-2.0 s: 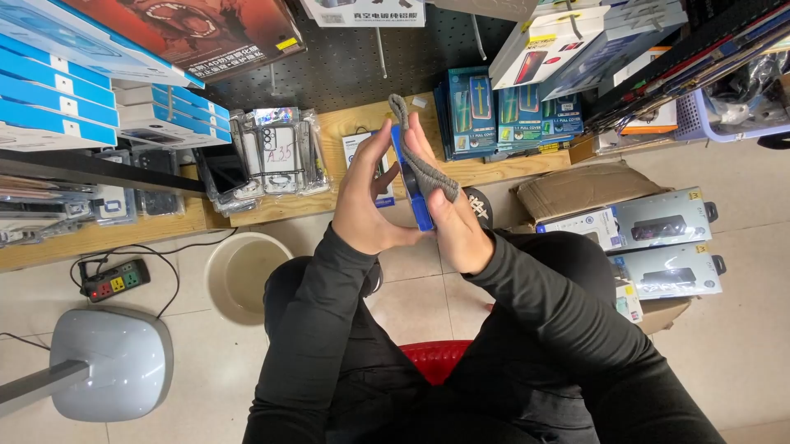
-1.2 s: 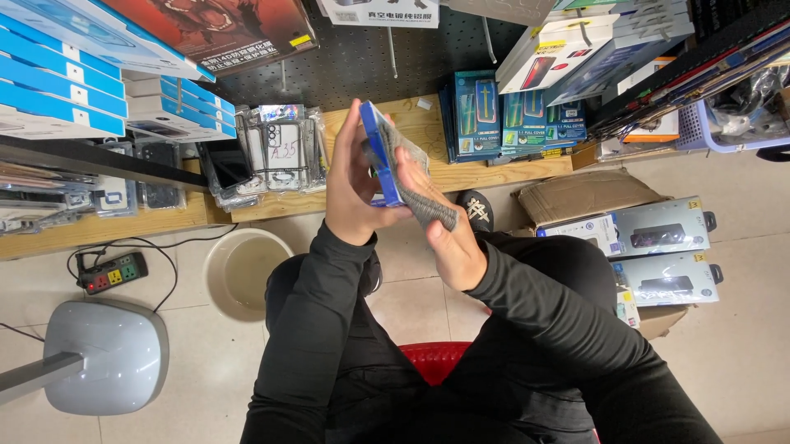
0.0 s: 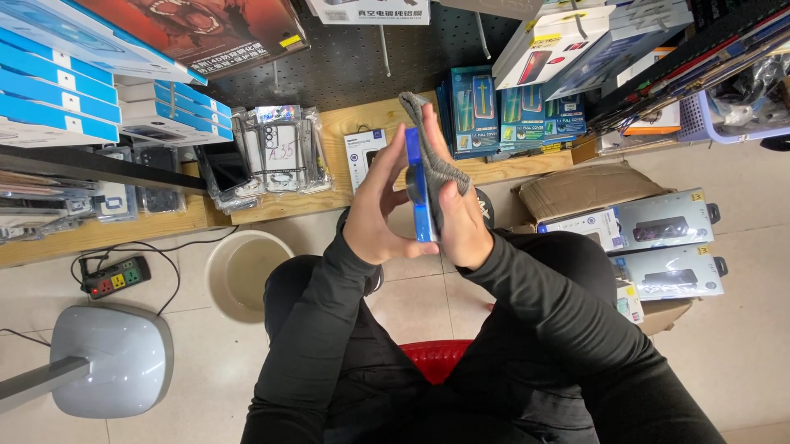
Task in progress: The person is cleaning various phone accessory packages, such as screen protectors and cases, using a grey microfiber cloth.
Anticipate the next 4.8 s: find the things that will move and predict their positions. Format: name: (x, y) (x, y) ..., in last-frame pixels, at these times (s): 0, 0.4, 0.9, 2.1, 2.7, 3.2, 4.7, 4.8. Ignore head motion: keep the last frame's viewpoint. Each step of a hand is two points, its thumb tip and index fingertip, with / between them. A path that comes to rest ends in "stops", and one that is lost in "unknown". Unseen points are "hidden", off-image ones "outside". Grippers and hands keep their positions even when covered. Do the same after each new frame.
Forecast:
grey microfiber cloth: (434, 163) (417, 148) (431, 159) (425, 159) (428, 161) (411, 165) (432, 186) (441, 178)
blue and white tempered glass box: (418, 185) (378, 174) (378, 152) (358, 157) (419, 209) (409, 219) (419, 225) (422, 223)
left hand: (441, 258)/(398, 127) (369, 235)/(320, 111) (414, 212)/(345, 103) (391, 217)/(319, 107) (439, 264)/(421, 153) (427, 255)/(418, 163) (432, 268)/(423, 161) (435, 283)/(432, 163)
right hand: (453, 181)/(425, 117) (416, 161)/(406, 125) (464, 167)/(420, 122) (441, 141)/(429, 149) (475, 216)/(418, 154) (458, 244)/(407, 197) (476, 225)/(418, 185) (483, 202)/(423, 162)

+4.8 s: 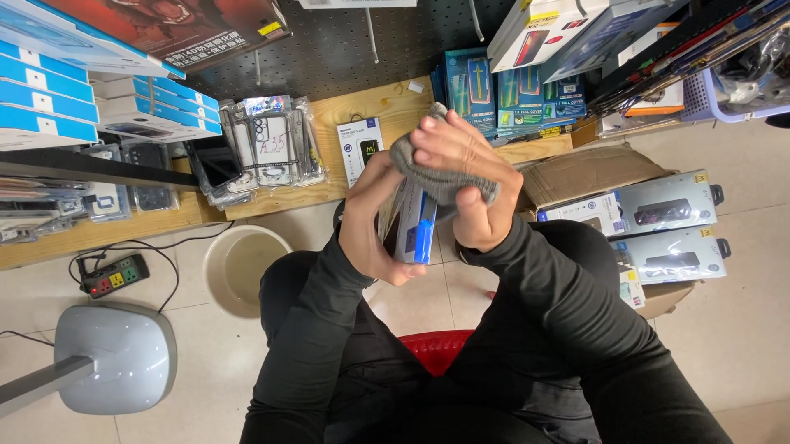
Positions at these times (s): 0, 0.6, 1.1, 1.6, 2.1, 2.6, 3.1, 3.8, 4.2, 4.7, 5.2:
grey microfiber cloth: (432, 173) (425, 171) (430, 168) (432, 161) (412, 186) (414, 185) (438, 152) (459, 134) (397, 162) (399, 169) (458, 111)
blue and white tempered glass box: (415, 220) (399, 196) (381, 181) (383, 174) (364, 156) (367, 162) (393, 154) (406, 181) (337, 163) (406, 192) (422, 206)
left hand: (429, 283)/(424, 156) (441, 246)/(382, 133) (432, 222)/(366, 121) (430, 210)/(368, 119) (408, 185)/(335, 108) (415, 190)/(341, 108) (434, 204)/(361, 110) (371, 165)/(376, 135) (287, 136)/(337, 90) (348, 166)/(414, 157) (389, 178)/(440, 164)
right hand: (476, 198)/(413, 156) (455, 205)/(404, 154) (459, 194)/(406, 149) (470, 177)/(411, 139) (450, 224)/(390, 167) (441, 204)/(392, 158) (477, 118)/(421, 100) (445, 130)/(439, 103) (387, 279)/(347, 214) (370, 260)/(339, 208) (505, 90)/(459, 81)

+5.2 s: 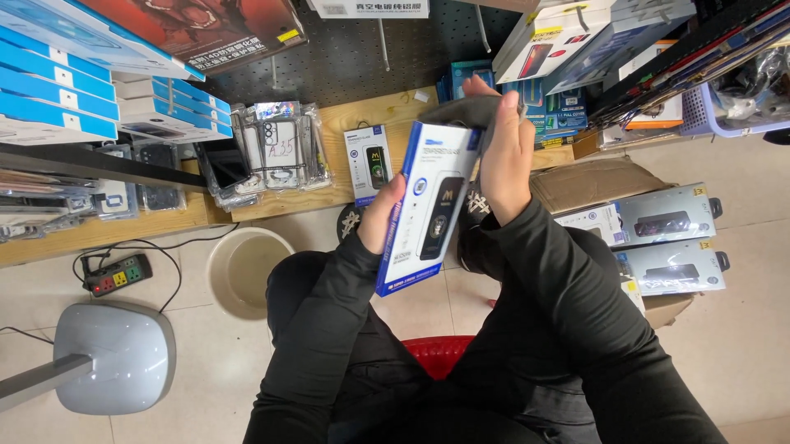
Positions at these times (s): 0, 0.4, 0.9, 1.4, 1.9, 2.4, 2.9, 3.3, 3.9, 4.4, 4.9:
grey microfiber cloth: (467, 116) (363, 236) (426, 148) (477, 133) (408, 201) (484, 93) (456, 146) (415, 192) (436, 192) (442, 192) (417, 183)
blue and white tempered glass box: (428, 207) (330, 151) (410, 229) (411, 189) (350, 147) (435, 203) (418, 172) (481, 159) (589, 238) (577, 231) (586, 226)
left hand: (398, 179)/(447, 168) (276, 136)/(336, 98) (389, 168)/(434, 144) (368, 188)/(377, 154) (309, 136)/(311, 118) (403, 164)/(415, 134) (398, 130)/(397, 129) (388, 157)/(411, 163) (429, 176)/(429, 182) (435, 184)/(436, 187) (412, 191)/(409, 187)
right hand: (512, 97)/(468, 88) (353, 314)/(317, 263) (397, 216)/(386, 146) (504, 87)/(463, 80) (436, 238)/(393, 185) (539, 103)/(493, 58) (441, 137)/(420, 150) (492, 188)/(480, 189) (584, 246)/(591, 247) (569, 252)/(579, 256) (528, 166)/(504, 153)

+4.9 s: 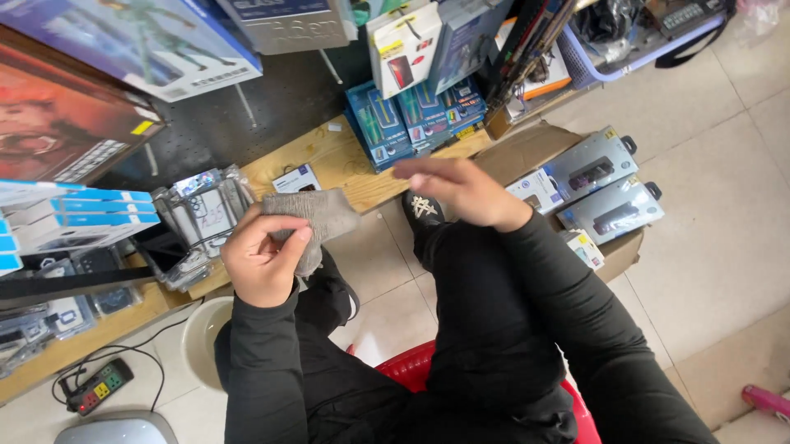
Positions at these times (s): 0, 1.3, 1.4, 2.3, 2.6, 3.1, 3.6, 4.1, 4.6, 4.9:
grey microfiber cloth: (314, 220) (321, 172) (320, 168) (362, 146) (362, 140) (350, 139) (315, 138) (299, 138) (264, 208) (250, 277)
blue and white tempered glass box: (298, 183) (303, 192) (305, 194) (338, 189) (351, 185) (311, 189) (258, 197) (297, 261) (263, 194) (233, 200)
left hand: (311, 228)/(307, 226) (318, 200)/(307, 195) (333, 216)/(313, 210) (366, 212)/(325, 202) (398, 231)/(332, 198) (287, 208)/(297, 181) (238, 204)/(266, 151) (287, 211)/(291, 159) (226, 237)/(263, 190) (169, 220)/(235, 173)
right hand: (407, 174)/(392, 166) (324, 131)/(320, 136) (315, 132)/(380, 142) (347, 150)/(370, 169) (343, 138)/(365, 164) (323, 135)/(311, 135) (301, 183)/(312, 130) (279, 217)/(263, 144) (266, 286)/(236, 233) (256, 356)/(217, 313)

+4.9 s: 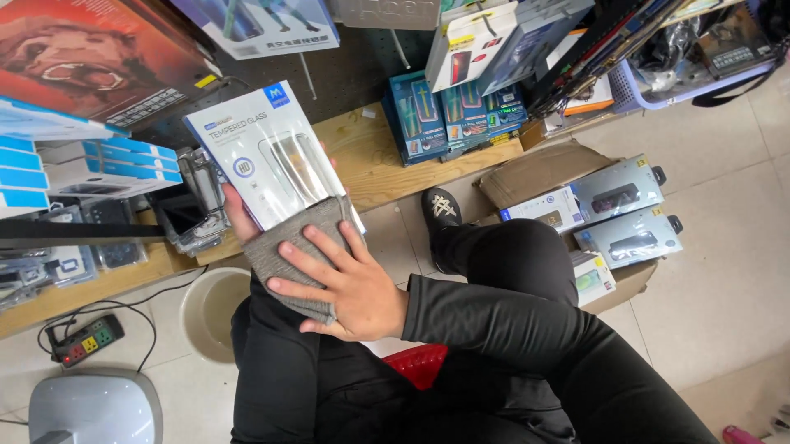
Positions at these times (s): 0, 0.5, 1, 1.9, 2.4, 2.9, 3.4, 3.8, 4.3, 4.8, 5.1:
grey microfiber cloth: (302, 253) (351, 164) (404, 123) (375, 124) (399, 122) (381, 124) (386, 126) (354, 167) (354, 148) (356, 155) (358, 158)
blue and white tempered glass box: (272, 173) (367, 208) (349, 191) (378, 217) (343, 191) (372, 216) (343, 196) (357, 216) (346, 215) (352, 224) (359, 221)
left hand: (231, 184)/(293, 146) (316, 188)/(367, 167) (304, 186)/(342, 154) (360, 222)/(382, 170) (305, 199)/(340, 170) (351, 219)/(383, 181) (295, 192)/(335, 157) (321, 207)/(356, 177) (300, 206)/(340, 171) (301, 194)/(337, 188) (336, 209)/(355, 176)
right hand: (300, 333)/(267, 285) (338, 236)/(315, 180) (424, 146)/(398, 95) (383, 165)/(377, 99) (411, 138)/(401, 99) (380, 155)/(375, 99) (403, 180)/(377, 113) (345, 230)/(327, 159) (351, 200)/(331, 137) (331, 234)/(308, 165) (342, 221)/(324, 149)

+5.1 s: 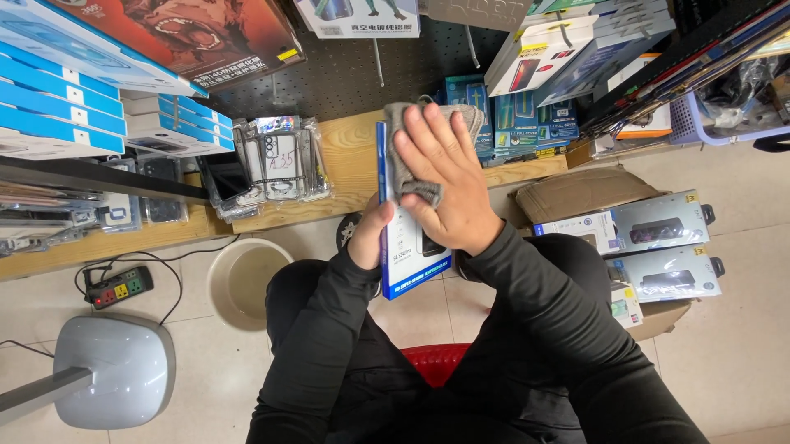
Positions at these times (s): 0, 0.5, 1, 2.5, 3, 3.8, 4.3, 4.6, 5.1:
grey microfiber cloth: (426, 148) (450, 159) (465, 156) (446, 147) (393, 265) (414, 190) (438, 243) (456, 206) (418, 149)
blue and white tempered glass box: (413, 210) (393, 185) (407, 185) (410, 219) (356, 186) (385, 189) (330, 164) (321, 155) (412, 212)
left hand: (394, 194)/(417, 166) (390, 238)/(394, 166) (390, 180)/(401, 162) (380, 166)/(396, 157) (329, 146)/(354, 137) (351, 152)/(367, 142) (281, 149)/(301, 134) (278, 145)/(297, 110) (366, 178)/(410, 157)
right hand: (400, 207)/(394, 135) (478, 131)/(444, 103) (499, 145)/(461, 96) (474, 200)/(433, 126) (435, 336)/(375, 279) (447, 225)/(403, 180) (481, 263)/(418, 232) (500, 187)/(482, 204) (411, 209)/(412, 126)

